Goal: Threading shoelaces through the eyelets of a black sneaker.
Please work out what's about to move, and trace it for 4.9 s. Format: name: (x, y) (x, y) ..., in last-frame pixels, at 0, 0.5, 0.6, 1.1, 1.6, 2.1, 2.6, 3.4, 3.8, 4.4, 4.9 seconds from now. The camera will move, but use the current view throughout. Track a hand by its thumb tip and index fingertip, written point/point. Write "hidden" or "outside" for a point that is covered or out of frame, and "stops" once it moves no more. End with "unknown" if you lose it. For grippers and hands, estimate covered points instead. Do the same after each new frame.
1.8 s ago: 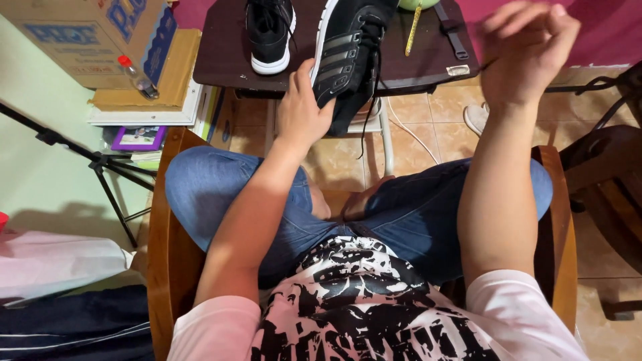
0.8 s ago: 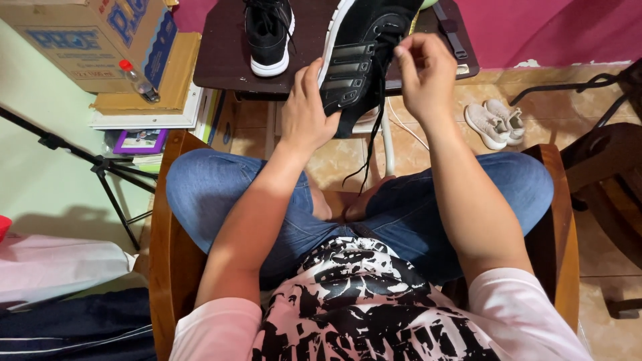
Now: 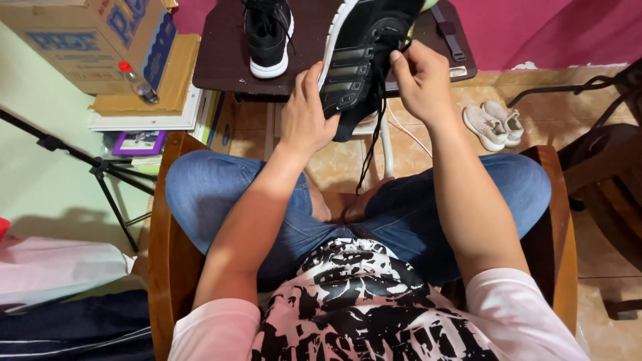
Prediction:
black sneaker with grey stripes: (363, 60) (362, 59) (359, 57) (353, 56) (359, 57) (353, 55) (360, 55) (333, 51) (352, 53) (367, 61) (373, 67)
black shoelace: (385, 70) (386, 69) (391, 64) (377, 67) (385, 63) (386, 57) (388, 63) (370, 67) (383, 72) (392, 70) (393, 74)
left hand: (336, 114)/(320, 64) (336, 111)/(321, 65) (334, 108)/(317, 63) (333, 103)/(313, 62) (334, 111)/(318, 64) (333, 105)/(312, 62) (334, 112)/(315, 64) (321, 95)/(295, 55) (330, 107)/(310, 61) (336, 114)/(325, 67) (339, 119)/(329, 72)
right hand: (396, 52)/(398, 68) (402, 44)/(407, 60) (461, 13)/(455, 29) (485, 14)/(467, 33) (444, 22)/(439, 43) (503, 9)/(496, 18) (397, 48)/(404, 64) (464, 27)/(470, 46) (412, 46)/(412, 52) (394, 56)/(394, 47) (402, 64)/(394, 39)

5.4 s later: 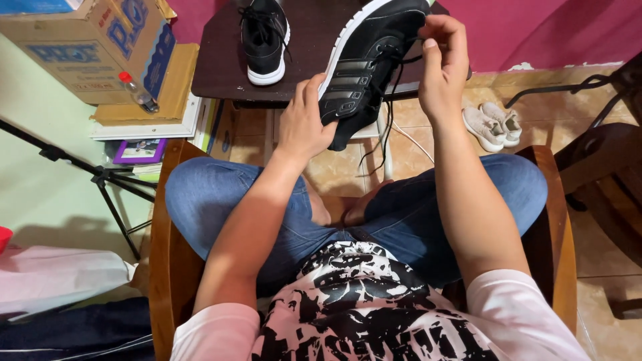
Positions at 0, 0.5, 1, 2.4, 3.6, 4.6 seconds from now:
black sneaker with grey stripes: (365, 68) (367, 71) (364, 70) (360, 78) (334, 56) (341, 55)
black shoelace: (393, 74) (391, 79) (383, 87) (382, 87) (368, 76) (375, 84)
left hand: (335, 122)/(324, 77) (334, 123)/(325, 77) (333, 124)/(323, 78) (330, 122)/(322, 77) (314, 100)/(294, 62) (321, 108)/(301, 68)
right hand: (432, 43)/(430, 20) (433, 33)/(423, 40) (371, 74)/(374, 54) (401, 57)/(408, 60) (379, 68)/(381, 49) (364, 78)/(377, 79)

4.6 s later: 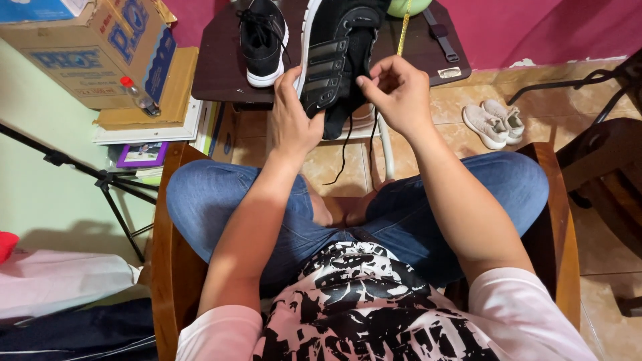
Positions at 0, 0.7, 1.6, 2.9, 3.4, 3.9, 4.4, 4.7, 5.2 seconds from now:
black sneaker with grey stripes: (337, 56) (334, 57) (338, 61) (315, 58) (321, 60) (321, 64) stops
black shoelace: (371, 84) (365, 81) (370, 83) (357, 77) (358, 72) (357, 79) (352, 81) stops
left hand: (318, 109)/(297, 69) (320, 108)/(296, 71) (319, 112)/(297, 73) (306, 94)/(282, 67) (311, 96)/(288, 67) (330, 118)/(291, 75) (311, 112)/(286, 76) (311, 113)/(287, 75) (313, 118)/(285, 74)
right hand: (360, 79)/(372, 79) (356, 80)/(356, 68) (370, 79)/(372, 79) (358, 80)/(360, 82) (363, 75)/(363, 77) (361, 78)/(361, 81) (356, 82)/(357, 86) stops

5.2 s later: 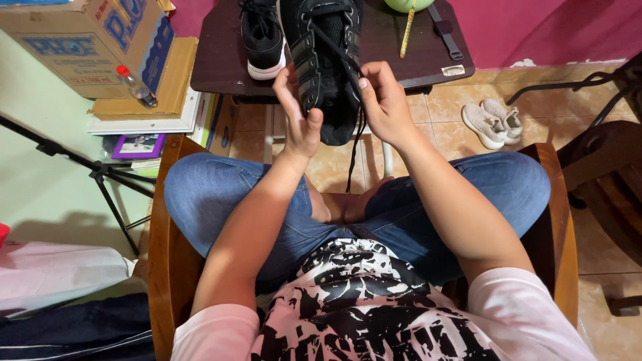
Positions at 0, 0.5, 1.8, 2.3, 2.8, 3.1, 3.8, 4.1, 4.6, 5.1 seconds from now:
black sneaker with grey stripes: (323, 60) (321, 58) (316, 57) (317, 57) (322, 55) (328, 55) (310, 51) (308, 51) (307, 51) (315, 52)
black shoelace: (357, 76) (357, 78) (336, 94) (332, 94) (328, 99) (330, 97) (320, 102) (319, 102) (315, 106) (310, 114)
left hand: (318, 113)/(290, 68) (330, 110)/(288, 70) (338, 101)/(284, 72) (339, 109)/(285, 77) (341, 108)/(287, 75) (341, 119)/(295, 82) (331, 99)/(285, 73) (333, 92)/(280, 74) (335, 96)/(279, 73) (341, 100)/(285, 71)
right hand: (362, 79)/(361, 79) (361, 86)/(372, 82) (317, 125)/(320, 121) (316, 127)/(317, 123) (314, 133)/(316, 127) (315, 131)/(315, 126) (315, 132)/(322, 131) (312, 131)/(319, 128) (308, 138)/(314, 132) (296, 168)/(304, 162)

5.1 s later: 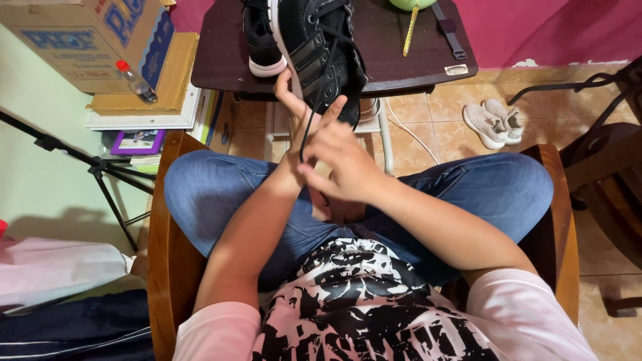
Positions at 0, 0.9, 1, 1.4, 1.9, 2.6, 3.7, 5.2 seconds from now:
black sneaker with grey stripes: (319, 50) (337, 59) (349, 62) (367, 70) (369, 72) (371, 74) (374, 77) (363, 69)
black shoelace: (313, 112) (396, 96) (398, 99) (395, 115) (393, 115) (394, 117) (395, 102) (394, 95)
left hand: (344, 99)/(288, 69) (343, 101)/(300, 66) (354, 105)/(311, 65) (365, 114)/(326, 71) (366, 114)/(328, 72) (367, 117)/(330, 73) (369, 120)/(333, 76) (359, 108)/(324, 71)
right hand: (298, 167)/(306, 161) (577, 65)/(578, 32) (525, 42)/(523, 26) (442, 60)/(462, 56) (428, 67)/(443, 67) (424, 68)/(435, 64) (398, 73)/(398, 67) (382, 91)/(382, 73)

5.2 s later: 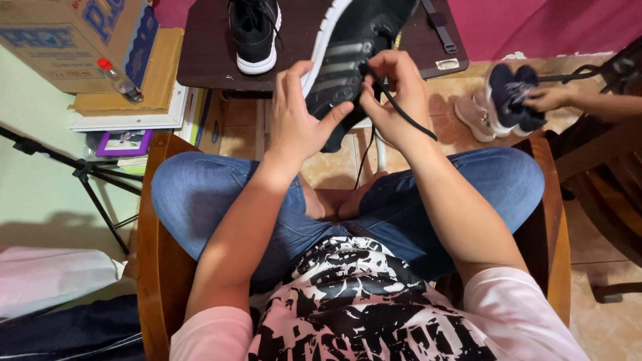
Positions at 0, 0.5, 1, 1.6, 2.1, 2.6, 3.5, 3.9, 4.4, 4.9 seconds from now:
black sneaker with grey stripes: (351, 64) (236, 42) (224, 47) (275, 49) (294, 50) (263, 48) (188, 48) (249, 51) (334, 60) (339, 62)
black shoelace: (383, 90) (298, 106) (299, 107) (314, 91) (320, 109) (324, 68) (270, 99) (283, 71) (370, 98) (378, 88)
left hand: (348, 104)/(312, 66) (227, 61)/(184, 27) (208, 82)/(158, 31) (268, 107)/(227, 44) (282, 118)/(246, 50) (256, 108)/(217, 43) (161, 86)/(132, 32) (228, 83)/(199, 37) (319, 108)/(291, 60) (324, 110)/(297, 62)
right hand: (371, 86)/(371, 68) (359, 183)/(351, 178) (374, 179)/(364, 169) (340, 89)/(338, 74) (328, 127)/(324, 100) (342, 108)/(330, 113) (313, 148)/(330, 173) (492, 22)/(481, 16) (388, 84)/(390, 81) (386, 75)/(388, 70)

